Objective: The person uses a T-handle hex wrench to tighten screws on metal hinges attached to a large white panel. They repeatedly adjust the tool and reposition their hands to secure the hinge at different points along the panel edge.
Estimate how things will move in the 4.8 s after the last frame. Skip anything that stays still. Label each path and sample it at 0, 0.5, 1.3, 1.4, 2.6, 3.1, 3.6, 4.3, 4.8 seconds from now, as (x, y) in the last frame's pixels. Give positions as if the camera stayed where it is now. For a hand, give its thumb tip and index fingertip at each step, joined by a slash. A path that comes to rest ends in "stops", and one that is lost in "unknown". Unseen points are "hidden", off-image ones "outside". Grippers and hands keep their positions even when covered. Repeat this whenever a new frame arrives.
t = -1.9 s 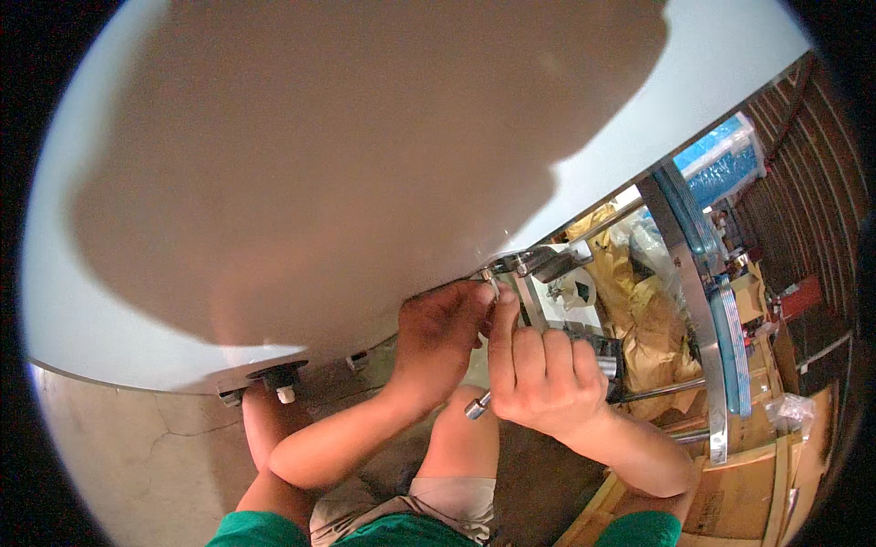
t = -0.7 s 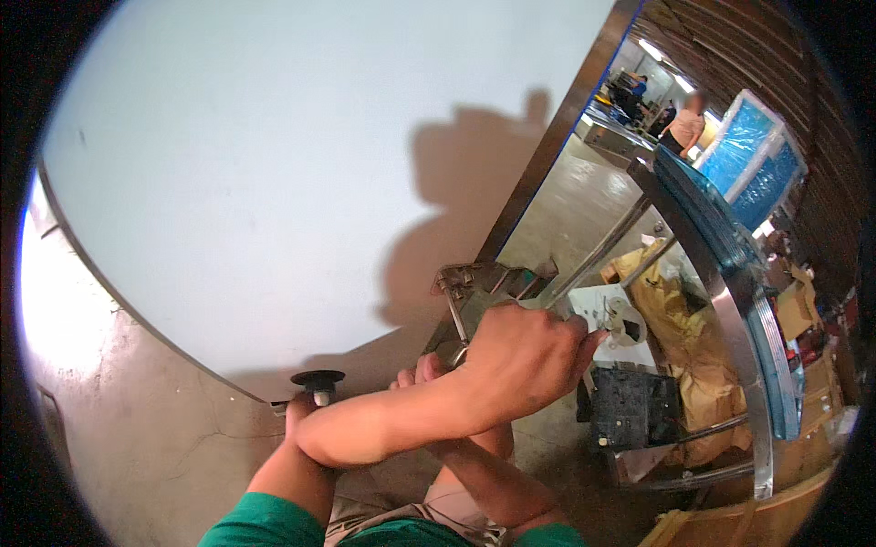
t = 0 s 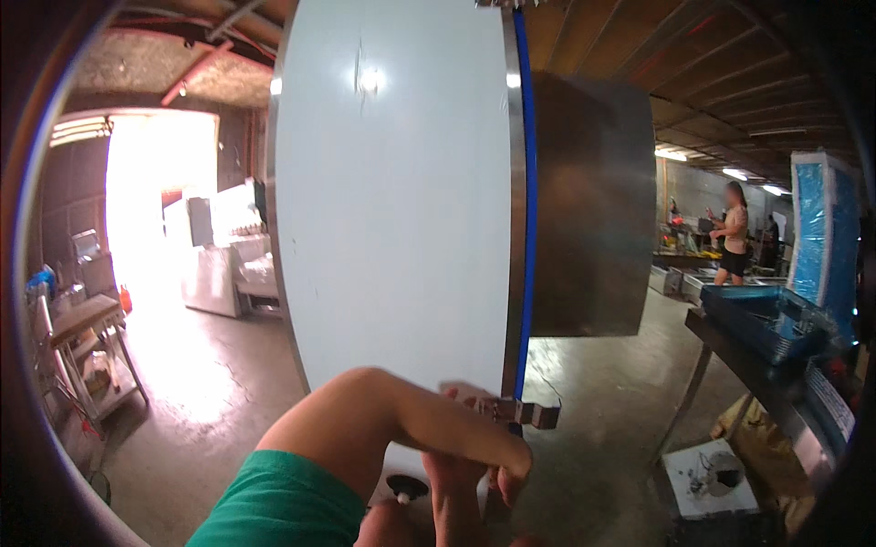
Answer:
three-way metal socket wrench: (485, 444) (482, 447) (491, 454) (491, 454) (502, 459) (508, 453) (514, 452) stops
left hand: (517, 498)/(514, 490) (449, 455)/(470, 461) (484, 457)/(479, 462) (483, 458)/(476, 458) (497, 427)/(514, 434) (502, 423)/(518, 426) (505, 424)/(530, 427) (518, 423)/(535, 431) (517, 418)/(541, 430)
right hand: (478, 436)/(456, 423) (448, 438)/(433, 458) (529, 446)/(525, 456) (531, 450)/(525, 461) (506, 463)/(508, 440) (520, 459)/(517, 431) (504, 452)/(516, 445) (502, 474)/(506, 452) (501, 444)/(522, 450)

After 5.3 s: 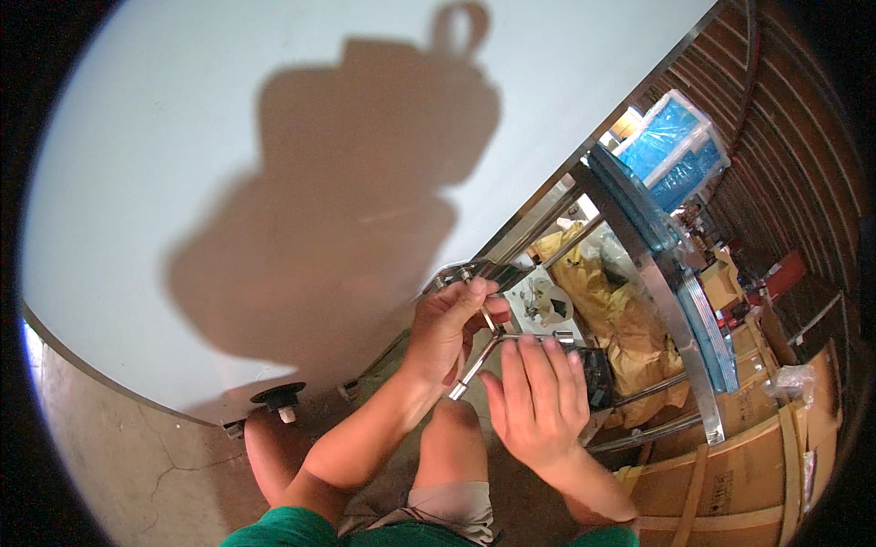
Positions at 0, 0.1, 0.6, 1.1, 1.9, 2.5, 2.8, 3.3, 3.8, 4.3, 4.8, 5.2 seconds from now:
three-way metal socket wrench: (497, 336) (495, 337) (497, 329) (462, 327) (427, 376) (384, 378) (395, 385) (432, 362) (417, 379) (401, 373) (410, 356) (419, 384)
left hand: (478, 283)/(493, 290) (477, 284)/(491, 291) (479, 296)/(492, 288) (448, 306)/(466, 298) (399, 408)/(386, 416) (478, 394)/(447, 379) (436, 392)/(416, 376) (407, 328)/(403, 353) (421, 394)/(425, 407) (501, 379)/(491, 374) (466, 383)/(449, 380) (433, 385)/(434, 397)
right hand: (495, 375)/(511, 349) (491, 359)/(514, 330) (502, 329)/(469, 343) (441, 380)/(486, 334) (488, 363)/(476, 370) (381, 439)/(349, 428) (399, 370)/(340, 378) (412, 376)/(432, 399) (459, 367)/(466, 379) (390, 410)/(376, 418) (359, 405)/(376, 422) (418, 399)/(442, 411)

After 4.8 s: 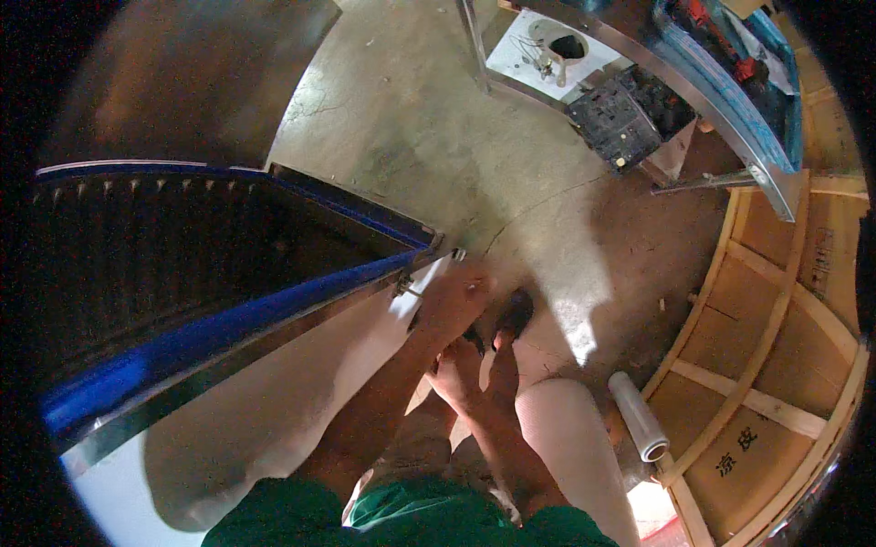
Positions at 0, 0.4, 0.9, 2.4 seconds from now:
left hand: (469, 289)/(463, 288) (464, 283)/(474, 281) (455, 329)/(450, 325) (477, 315)/(467, 301)
right hand: (422, 351)/(437, 346) (437, 340)/(451, 336) (464, 278)/(465, 286) (465, 315)/(457, 313)

